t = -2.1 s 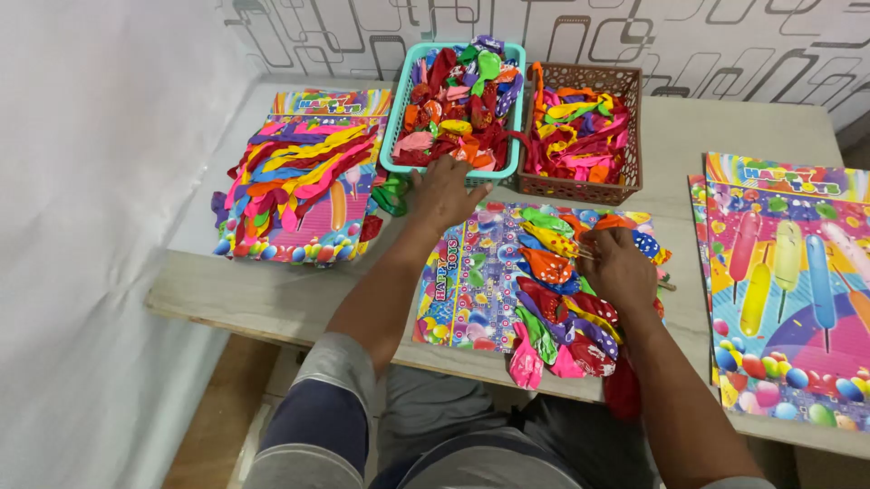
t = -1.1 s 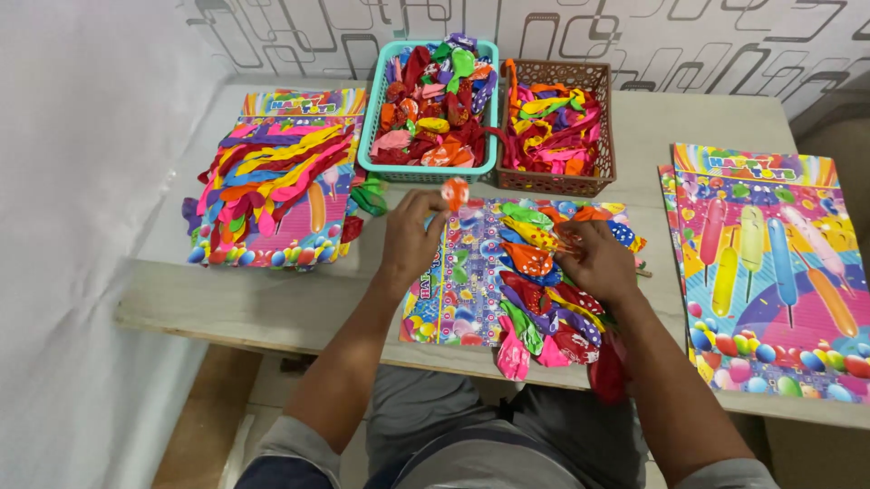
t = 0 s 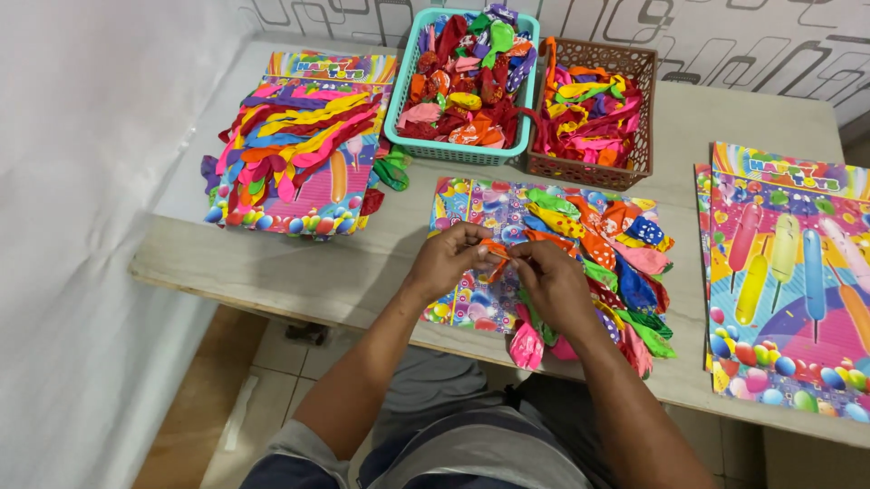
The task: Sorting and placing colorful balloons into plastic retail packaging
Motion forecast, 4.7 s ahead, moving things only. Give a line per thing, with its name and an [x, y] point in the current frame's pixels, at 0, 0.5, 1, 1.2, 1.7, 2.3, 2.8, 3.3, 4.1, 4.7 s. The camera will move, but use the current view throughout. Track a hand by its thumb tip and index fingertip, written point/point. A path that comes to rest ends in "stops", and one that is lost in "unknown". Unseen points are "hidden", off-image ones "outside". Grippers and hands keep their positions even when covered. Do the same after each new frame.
orange balloon with white print: [498, 255] [504, 245] [504, 248] [507, 250] [554, 243] [552, 234] [562, 224] [581, 204] [569, 204] [508, 195]
thin wooden stick: [511, 258] [513, 248] [512, 254] [511, 254] [586, 243] [584, 230] [591, 219] [620, 213] [602, 216] [534, 199]
left hand: [487, 250]/[493, 237] [499, 239]/[496, 236] [498, 246]/[496, 244] [500, 250]/[498, 246] [486, 206]/[488, 180] [510, 216]/[497, 190] [507, 197]/[512, 185] [499, 188]/[515, 182] [473, 189]/[482, 172] [465, 198]/[469, 176]
right hand: [514, 262]/[511, 253] [519, 253]/[516, 243] [512, 260]/[510, 251] [515, 260]/[513, 252] [579, 235]/[579, 230] [580, 222]/[580, 218] [594, 215]/[593, 211] [607, 196]/[607, 192] [592, 203]/[590, 199] [528, 196]/[527, 192]

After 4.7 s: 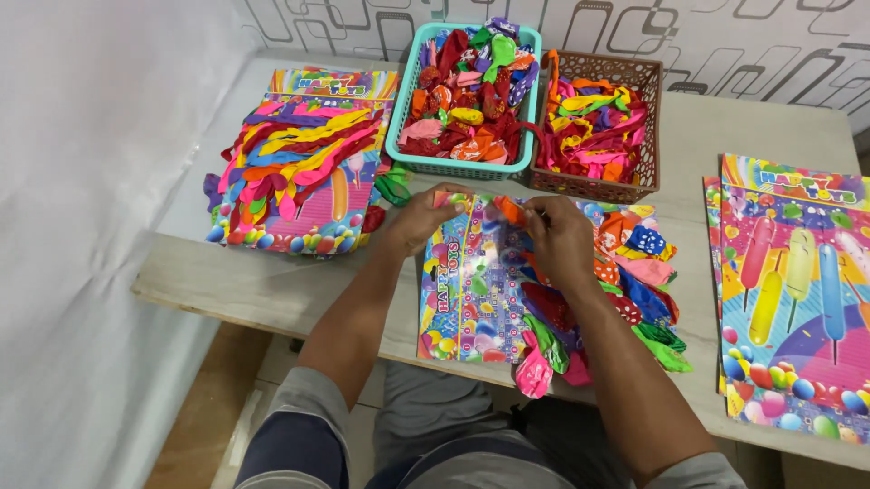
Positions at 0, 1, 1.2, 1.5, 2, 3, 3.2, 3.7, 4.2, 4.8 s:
orange balloon with white print: [510, 209] [499, 214] [506, 213] [512, 218] [511, 216] [527, 203] stops
dark red balloon: hidden hidden hidden hidden hidden [421, 144] [421, 146] [459, 198] [514, 287] [520, 294]
thin wooden stick: [536, 213] [528, 214] [527, 214] [525, 215] [535, 229] [562, 239] [560, 241] [584, 242] [542, 281] [556, 289]
left hand: [465, 212]/[469, 190] [459, 198]/[470, 184] [469, 196]/[483, 184] [464, 189]/[477, 179] [472, 212]/[469, 188] [453, 168]/[432, 151] [453, 167]/[431, 150] [461, 203]/[456, 180] [523, 304]/[520, 278] [490, 296]/[489, 284]
right hand: [530, 210]/[529, 206] [507, 209]/[507, 209] [518, 216]/[518, 210] [528, 218]/[529, 210] [531, 236]/[539, 228] [558, 245]/[566, 233] [555, 251]/[565, 236] [562, 242]/[568, 227] [522, 284]/[524, 271] [546, 297]/[553, 287]

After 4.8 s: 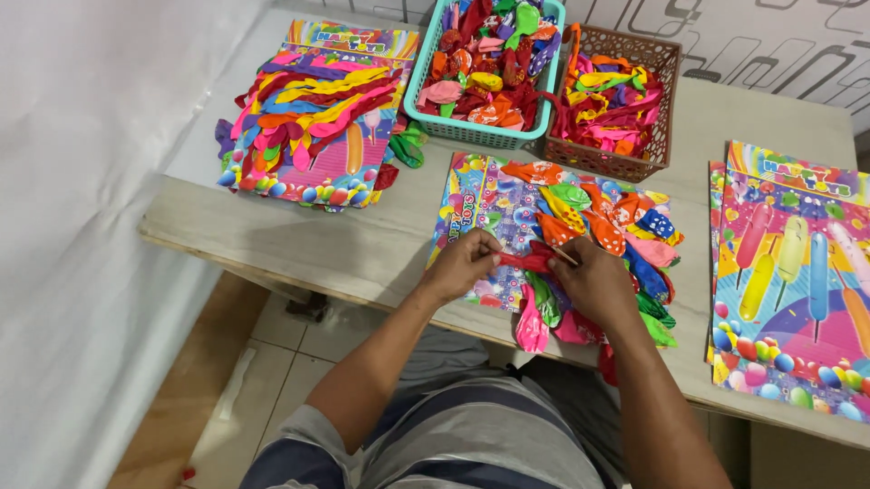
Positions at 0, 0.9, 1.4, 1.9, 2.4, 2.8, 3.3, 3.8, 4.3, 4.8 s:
dark red balloon: [527, 259] [514, 248] [513, 249] [560, 224] [529, 211] [521, 202] [525, 207] [540, 195] stops
thin wooden stick: [564, 255] [514, 244] [510, 246] [579, 206] [529, 189] [530, 190] [530, 191] [566, 198] [570, 211] [577, 222]
left hand: [497, 261]/[497, 249] [499, 240]/[498, 227] [495, 228]/[499, 224] [468, 175]/[436, 167] [479, 188]/[477, 171] [488, 190]/[493, 171] [479, 185]/[476, 162] [472, 189]/[466, 171] [464, 170]/[444, 157] [503, 142]/[488, 125]
right hand: [553, 262]/[561, 254] [521, 259]/[524, 248] [524, 255]/[527, 254] [581, 209]/[588, 209] [534, 197]/[541, 199] [519, 186]/[527, 187] [536, 203]/[545, 198] [571, 207]/[573, 196] [564, 216]/[576, 209] [579, 230]/[591, 214]

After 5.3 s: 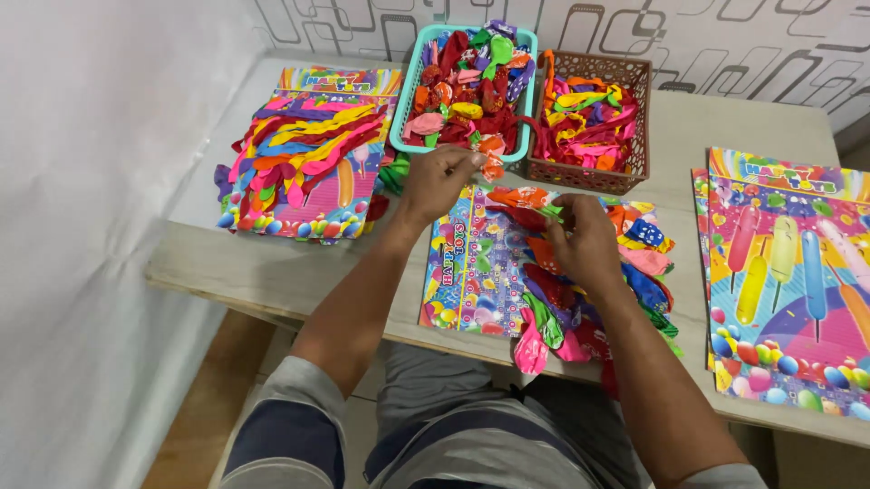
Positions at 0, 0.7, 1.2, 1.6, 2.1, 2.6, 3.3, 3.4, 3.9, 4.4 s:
orange balloon with white print: [488, 164] [517, 204] [515, 221] [491, 216] [498, 222] [503, 220] [501, 221] [504, 223] [545, 218] [530, 231]
thin wooden stick: [555, 216] hidden hidden [537, 221] [512, 218] [510, 213] [506, 215] [506, 215] [565, 217] hidden
left hand: [481, 158]/[485, 163] [496, 214]/[497, 175] [490, 206]/[512, 191] [490, 202]/[494, 175] [488, 200]/[491, 196] [489, 202]/[496, 200] [487, 203]/[491, 203] [487, 205]/[491, 202] [444, 195]/[431, 193] [462, 214]/[461, 188]
right hand: [549, 221]/[559, 203] [536, 214]/[532, 204] [537, 226]/[532, 218] [548, 227]/[547, 214] [521, 228]/[524, 214] [522, 222]/[522, 217] [517, 224]/[517, 218] [520, 224]/[518, 218] [566, 215]/[564, 209] [540, 233]/[539, 227]

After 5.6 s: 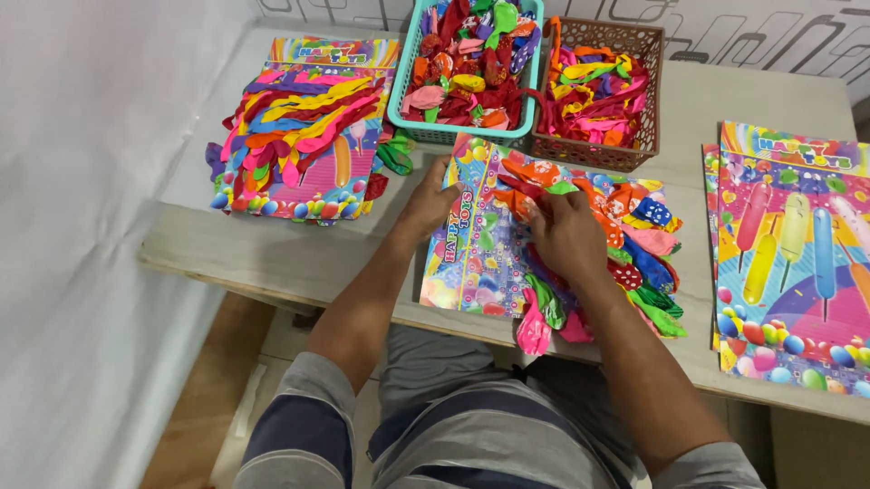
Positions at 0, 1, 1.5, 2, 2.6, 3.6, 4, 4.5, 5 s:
yellow printed balloon: [469, 83] [469, 83] [469, 83] [477, 72] [473, 216] [509, 248] [507, 251] [499, 251] [495, 247]
thin wooden stick: hidden [561, 217] [562, 215] [562, 215] [554, 223] hidden hidden hidden [502, 249]
left hand: [468, 188]/[469, 163] [476, 106]/[459, 87] [477, 109]/[469, 101] [474, 85]/[469, 68] [471, 232]/[464, 205] [481, 252]/[486, 237] [486, 248]/[488, 234] [482, 242]/[484, 239] [484, 244]/[481, 237]
right hand: [533, 214]/[543, 204] [560, 227]/[567, 209] [559, 228]/[568, 209] [558, 229]/[567, 209] [562, 234]/[566, 214] [529, 263]/[523, 241] [529, 244]/[535, 233] [514, 248]/[517, 244] [505, 251]/[509, 247]

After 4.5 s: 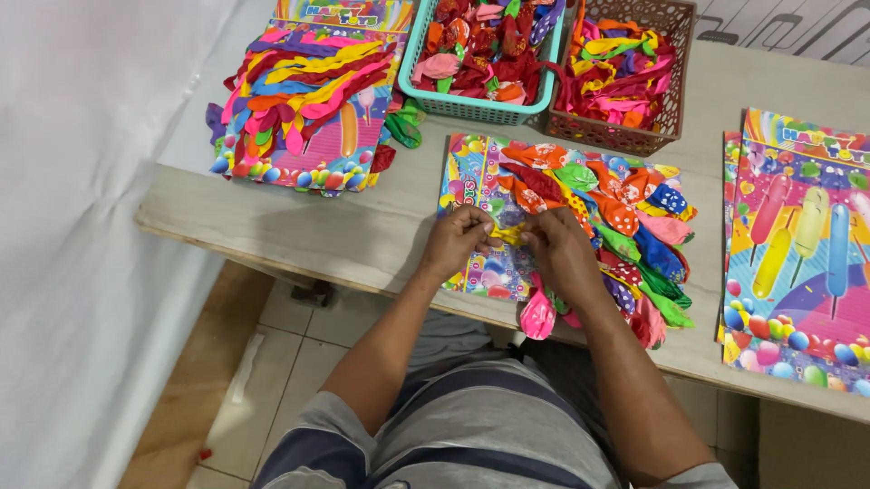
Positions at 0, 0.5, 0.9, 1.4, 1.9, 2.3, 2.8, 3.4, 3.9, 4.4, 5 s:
yellow printed balloon: [507, 235] [502, 231] [508, 233] [573, 196] [536, 216] [521, 218] [510, 214] [520, 218] [528, 214] stops
thin wooden stick: hidden [510, 234] [510, 234] [615, 205] [546, 208] [544, 210] [541, 212] [538, 215] [577, 200] stops
left hand: [490, 225]/[492, 223] [492, 227]/[489, 220] [494, 227]/[493, 226] [451, 178]/[453, 173] [470, 199]/[461, 172] [465, 200]/[466, 169] [467, 207]/[471, 177] [466, 202]/[469, 171] [462, 196]/[457, 172] [476, 133]/[466, 122] [507, 91]/[492, 91]
right hand: [523, 234]/[527, 229] [514, 235]/[518, 232] [514, 238]/[517, 233] [606, 196]/[612, 196] [549, 211]/[553, 206] [526, 205]/[530, 206] [508, 199]/[520, 204] [524, 227]/[543, 214] [579, 213]/[581, 202] [570, 220]/[581, 206] [574, 227]/[582, 207]

